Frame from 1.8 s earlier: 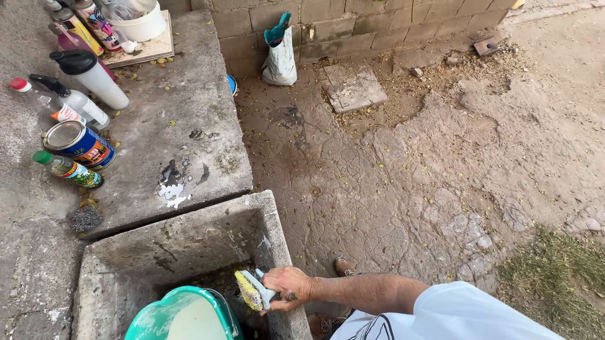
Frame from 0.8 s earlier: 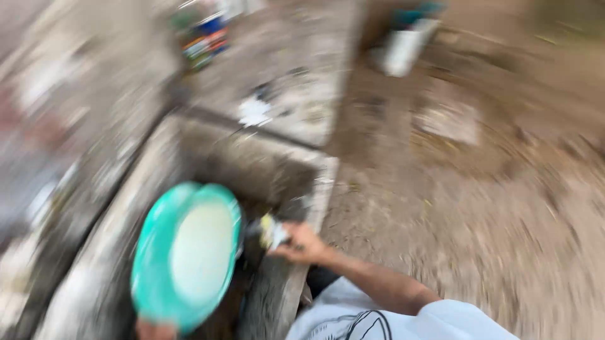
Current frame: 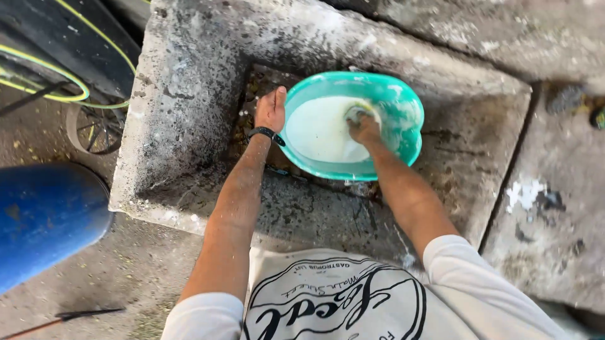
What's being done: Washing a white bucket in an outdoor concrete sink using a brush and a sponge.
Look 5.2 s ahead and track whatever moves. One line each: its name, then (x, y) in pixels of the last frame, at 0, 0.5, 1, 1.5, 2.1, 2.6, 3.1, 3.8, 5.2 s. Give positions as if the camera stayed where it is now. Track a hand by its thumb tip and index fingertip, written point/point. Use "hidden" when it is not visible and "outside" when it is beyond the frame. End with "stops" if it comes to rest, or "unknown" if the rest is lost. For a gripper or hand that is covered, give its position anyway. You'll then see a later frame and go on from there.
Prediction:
green plastic bucket: (349, 126) (356, 117) (353, 118) (358, 116) stops
white scrub brush with yellow bristles: (357, 115) (315, 90) (368, 82) (360, 93) (335, 101) (366, 105) (311, 112) (300, 131) (345, 169)
right hand: (348, 122)/(356, 118) (331, 96)/(332, 95) (366, 89)/(364, 88) (346, 107)/(345, 103) (335, 106)/(339, 106) (351, 106)/(350, 111) (318, 120)/(325, 115) (300, 147)/(297, 131) (358, 183)/(347, 169)

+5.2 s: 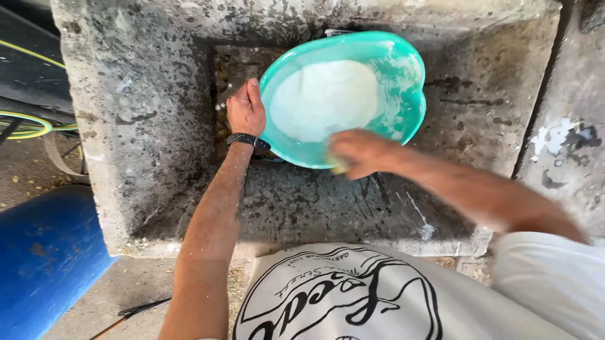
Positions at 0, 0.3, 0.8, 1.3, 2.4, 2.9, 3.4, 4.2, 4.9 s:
white scrub brush with yellow bristles: (337, 159) (324, 152) (384, 122) (303, 145) (314, 134) (378, 99) (375, 145) (373, 114) (371, 93)
left hand: (251, 79)/(252, 96) (254, 77)/(254, 97) (249, 74)/(249, 93) (251, 72)/(252, 92) (256, 72)/(254, 93) (255, 75)/(256, 93) (256, 73)/(254, 93) (263, 81)/(252, 73) (263, 82)/(255, 73)
right hand: (354, 172)/(339, 158) (349, 185)/(341, 177) (377, 168)/(374, 152) (330, 181)/(315, 147) (316, 142)/(311, 116) (371, 116)/(368, 110) (383, 152)/(375, 134) (360, 128)/(359, 119) (363, 107)/(362, 108)

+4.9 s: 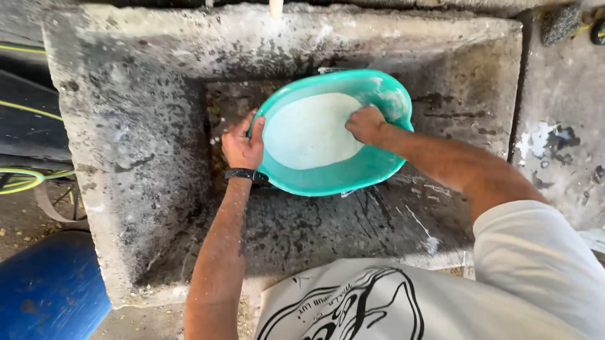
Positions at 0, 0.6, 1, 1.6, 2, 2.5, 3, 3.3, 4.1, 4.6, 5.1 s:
green plastic bucket: (330, 132) (335, 134) (338, 129) (323, 110) (330, 109) (331, 104) (326, 111) (328, 113) (328, 118) (330, 110) (324, 123)
white scrub brush with yellow bristles: (364, 115) (365, 117) (361, 118) (346, 112) (345, 114) (340, 93) (351, 80) (357, 79) (350, 77) (368, 83) (367, 101)
left hand: (263, 118)/(255, 111) (266, 119)/(257, 110) (266, 117)/(259, 102) (333, 139)/(339, 118) (327, 125)/(332, 122) (354, 109)/(339, 104) (353, 84)/(357, 93) (359, 79)/(364, 88) (360, 72)/(357, 79) (373, 84)/(372, 89) (363, 101)/(365, 98)
right hand: (358, 130)/(357, 130) (354, 132)/(352, 119) (356, 140)/(354, 130) (396, 101)/(400, 102) (405, 99)/(402, 105) (402, 99)/(403, 105) (405, 105)/(397, 117) (406, 105)/(400, 117) (404, 106)/(400, 116) (409, 104)/(403, 113) (406, 105)/(397, 112)

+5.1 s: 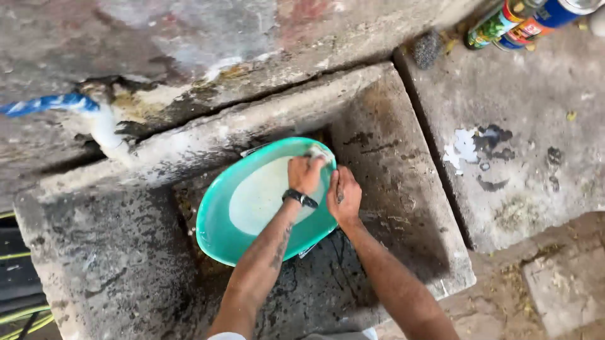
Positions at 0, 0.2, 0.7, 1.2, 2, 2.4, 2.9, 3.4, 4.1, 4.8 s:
green plastic bucket: (268, 201) (267, 192) (267, 193) (267, 195) (272, 189) (269, 188) (268, 187) (265, 185) (261, 184) (255, 197)
white scrub brush with yellow bristles: (319, 154) (318, 149) (306, 141) (311, 147) (320, 157) (322, 165) (326, 169) (335, 168) (293, 140) (285, 168)
left hand: (314, 155)/(316, 152) (319, 150)/(320, 151) (313, 139)/(310, 144) (321, 147)/(320, 148) (314, 160)/(318, 165) (321, 168)/(321, 173) (321, 170)/(323, 175) (329, 170)/(329, 175) (298, 142)/(291, 140) (277, 168)/(284, 173)
right hand: (334, 160)/(333, 165) (336, 160)/(335, 163) (338, 161)/(336, 158) (339, 165)/(336, 161) (341, 161)/(336, 160) (339, 165)/(336, 158) (352, 163)/(338, 155) (367, 158)/(341, 148) (338, 155)/(335, 173) (306, 201)/(307, 187)

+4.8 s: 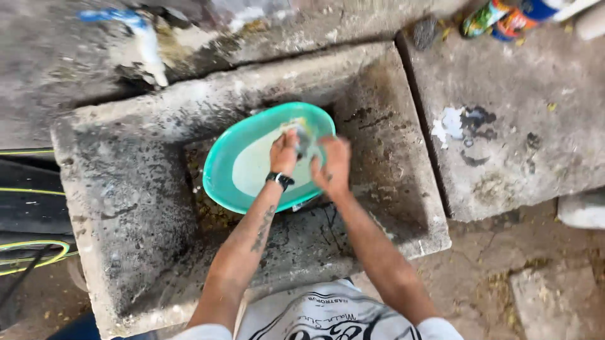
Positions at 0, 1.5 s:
green plastic bucket: (269, 159) (278, 145)
white scrub brush with yellow bristles: (300, 134) (472, 151)
left hand: (293, 133)/(298, 142) (316, 185)/(316, 172)
right hand: (316, 158)/(319, 146) (358, 147)/(327, 150)

